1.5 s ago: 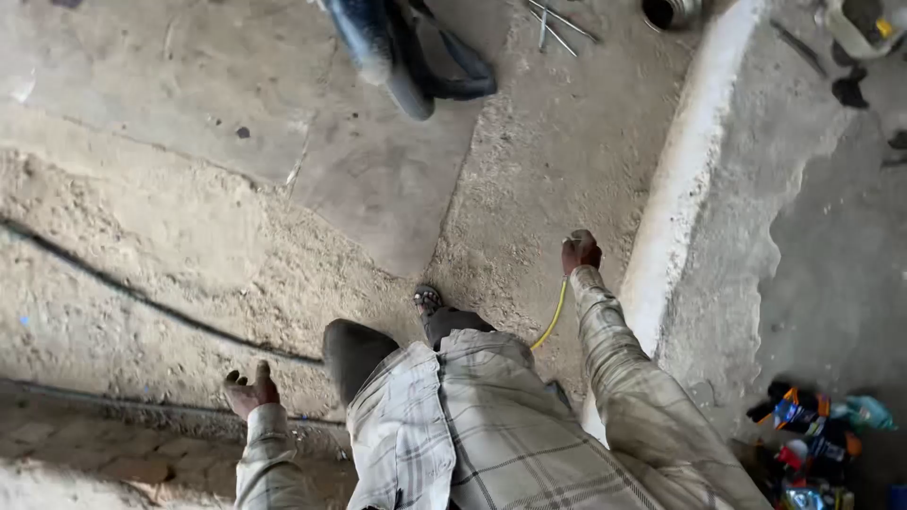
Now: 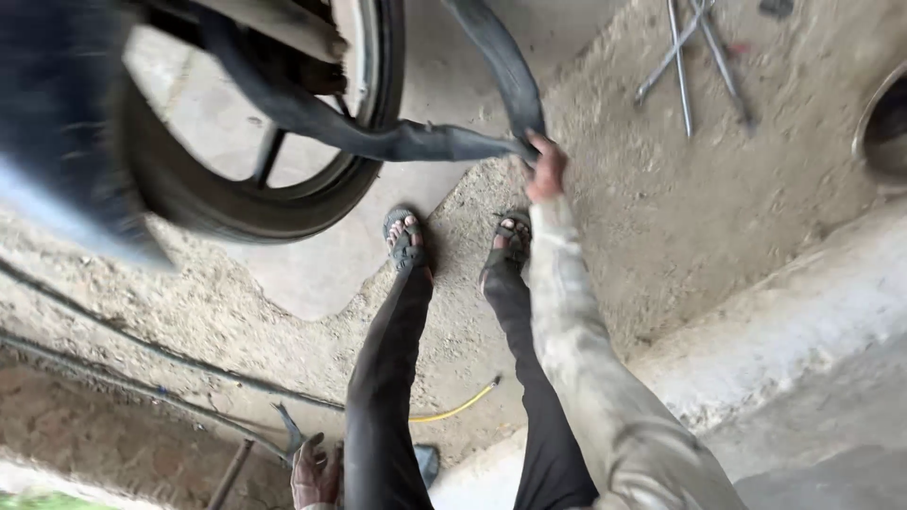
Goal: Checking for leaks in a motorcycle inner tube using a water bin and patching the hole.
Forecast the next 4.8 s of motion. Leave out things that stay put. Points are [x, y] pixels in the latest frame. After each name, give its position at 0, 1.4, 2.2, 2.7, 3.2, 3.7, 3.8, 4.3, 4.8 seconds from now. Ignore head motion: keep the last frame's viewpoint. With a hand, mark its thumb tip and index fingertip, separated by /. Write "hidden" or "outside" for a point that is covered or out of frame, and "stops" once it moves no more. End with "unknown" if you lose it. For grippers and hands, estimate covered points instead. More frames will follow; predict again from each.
black rubber inner tube: [453, 142] [151, 58] stops
left hand: [338, 439]/[318, 428] [265, 240]/[236, 228] outside unknown
right hand: [535, 135]/[530, 138] [741, 163]/[745, 160] unknown

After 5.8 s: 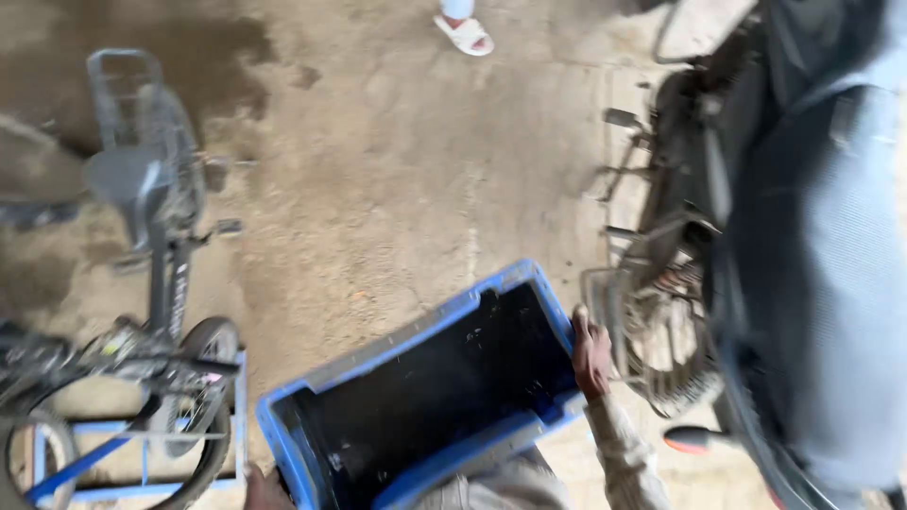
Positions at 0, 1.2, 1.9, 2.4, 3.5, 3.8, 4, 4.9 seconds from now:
blue plastic water bin: [425, 397] outside outside outside outside outside outside outside
left hand: [246, 466]/[289, 456] outside outside outside outside outside outside outside
right hand: [579, 306]/[573, 335] outside outside outside outside outside outside outside

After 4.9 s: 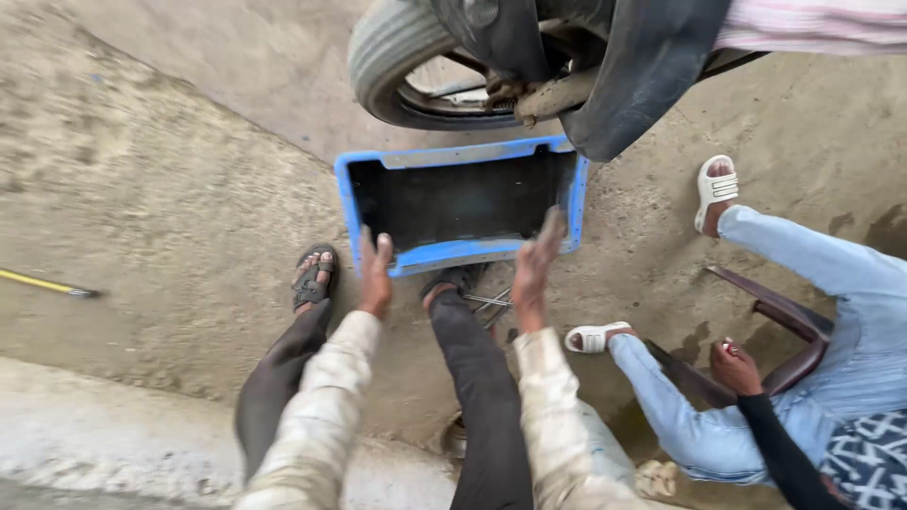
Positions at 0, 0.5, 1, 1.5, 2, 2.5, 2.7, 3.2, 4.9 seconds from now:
black rubber inner tube: [645, 78] [645, 78] hidden hidden hidden hidden hidden hidden [652, 123]
cut-open plastic jug of tools: hidden hidden outside outside outside outside outside [533, 312] [583, 279]
left hand: [390, 246]/[379, 232] outside/[125, 457] [285, 387]/[310, 359] [455, 357]/[472, 369] [465, 305]/[483, 303] [471, 320]/[495, 311] [449, 329]/[477, 321] [426, 282]/[448, 280] outside
right hand: [525, 250]/[551, 215] outside [386, 485]/[391, 472] [467, 416]/[497, 427] unknown

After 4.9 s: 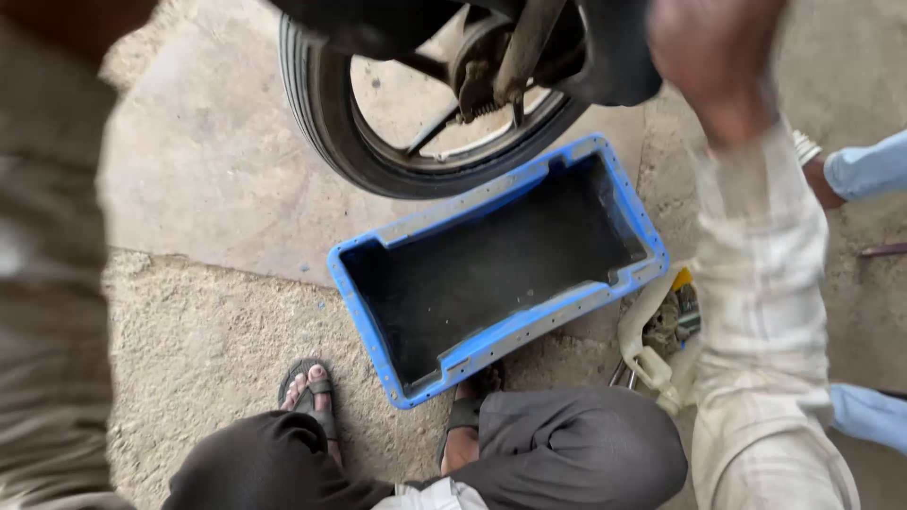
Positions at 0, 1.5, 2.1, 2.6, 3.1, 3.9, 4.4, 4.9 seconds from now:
black rubber inner tube: [616, 57] [447, 249] [447, 249] [447, 249] [451, 276] [410, 250] [418, 252] [422, 251]
yellow air hose with metal nozzle: outside outside outside [265, 273] [459, 273] [422, 324] [403, 331] [400, 329]
left hand: [110, 43]/[88, 36] [135, 433]/[113, 403] outside/[102, 506] [203, 323]/[168, 276] [414, 125]/[378, 95] [422, 184]/[396, 158] [422, 171]/[396, 153] [427, 173]/[398, 156]
right hand: [713, 7]/outside [594, 246]/[604, 229] [551, 212]/[554, 197] [467, 230]/[473, 193] [618, 239]/[596, 260] [593, 351]/[565, 350] [576, 362]/[558, 361] [571, 377]/[551, 373]

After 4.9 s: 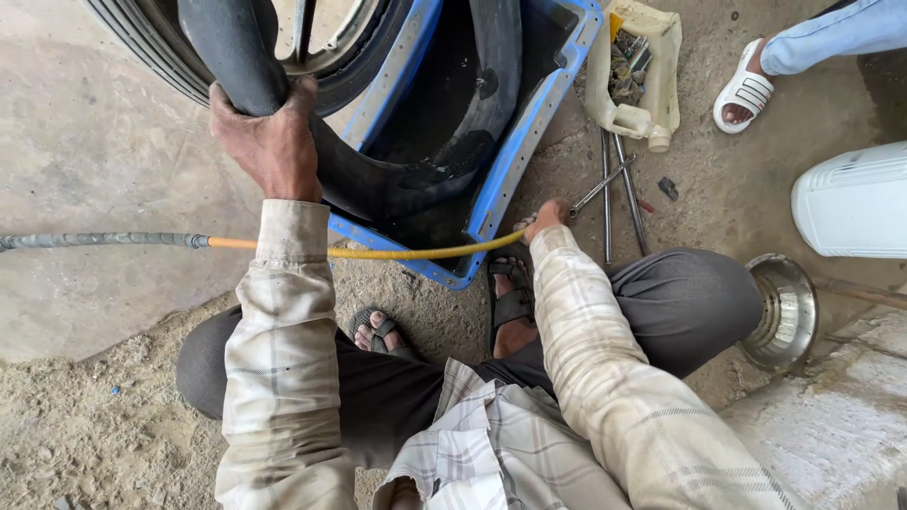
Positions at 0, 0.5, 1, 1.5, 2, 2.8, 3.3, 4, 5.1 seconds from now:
black rubber inner tube: [361, 177] [373, 181] [346, 169] [342, 175] [319, 147] [323, 165] [319, 176] [327, 197] [365, 211]
yellow air hose with metal nozzle: [397, 255] [423, 273] [400, 201] [402, 161] [395, 165] [400, 175] [401, 194] [408, 200] outside
left hand: [309, 80]/[265, 81] [332, 98]/[299, 78] [336, 99]/[324, 75] [349, 95]/[325, 68] [346, 98]/[333, 94] [326, 94]/[306, 93] [328, 100]/[300, 91] [322, 108]/[296, 95] [242, 153]/[242, 148]
right hand: [560, 197]/[543, 205] [502, 72]/[463, 116] [409, 31]/[378, 98] [396, 55]/[363, 109] [385, 67]/[360, 121] [361, 60]/[351, 128] [359, 70]/[363, 130] [350, 76]/[340, 136] outside

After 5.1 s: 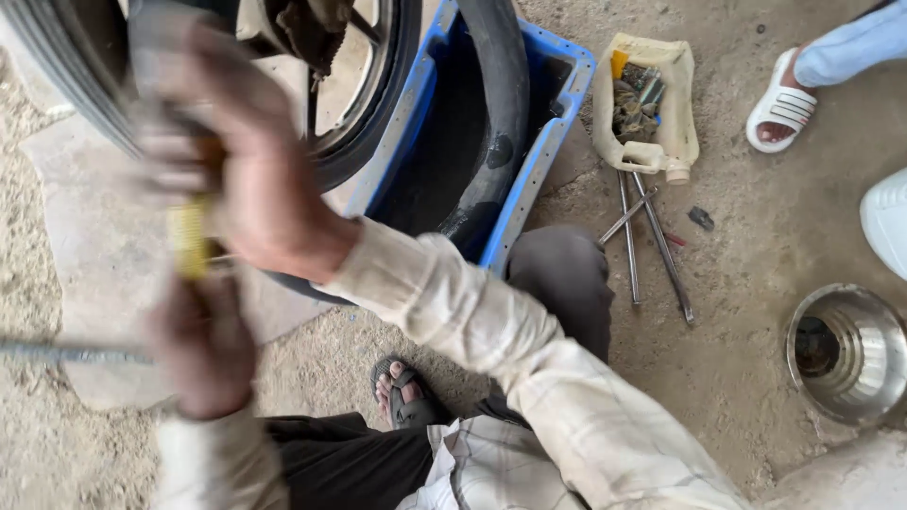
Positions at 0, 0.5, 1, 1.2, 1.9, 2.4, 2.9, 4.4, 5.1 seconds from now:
black rubber inner tube: [482, 191] [482, 191] [482, 191] [413, 247] [404, 237] [400, 240] [399, 237] [409, 242] [415, 224]
yellow air hose with metal nozzle: [188, 241] outside outside outside outside outside outside hidden hidden
left hand: [208, 273]/[214, 263] outside unknown

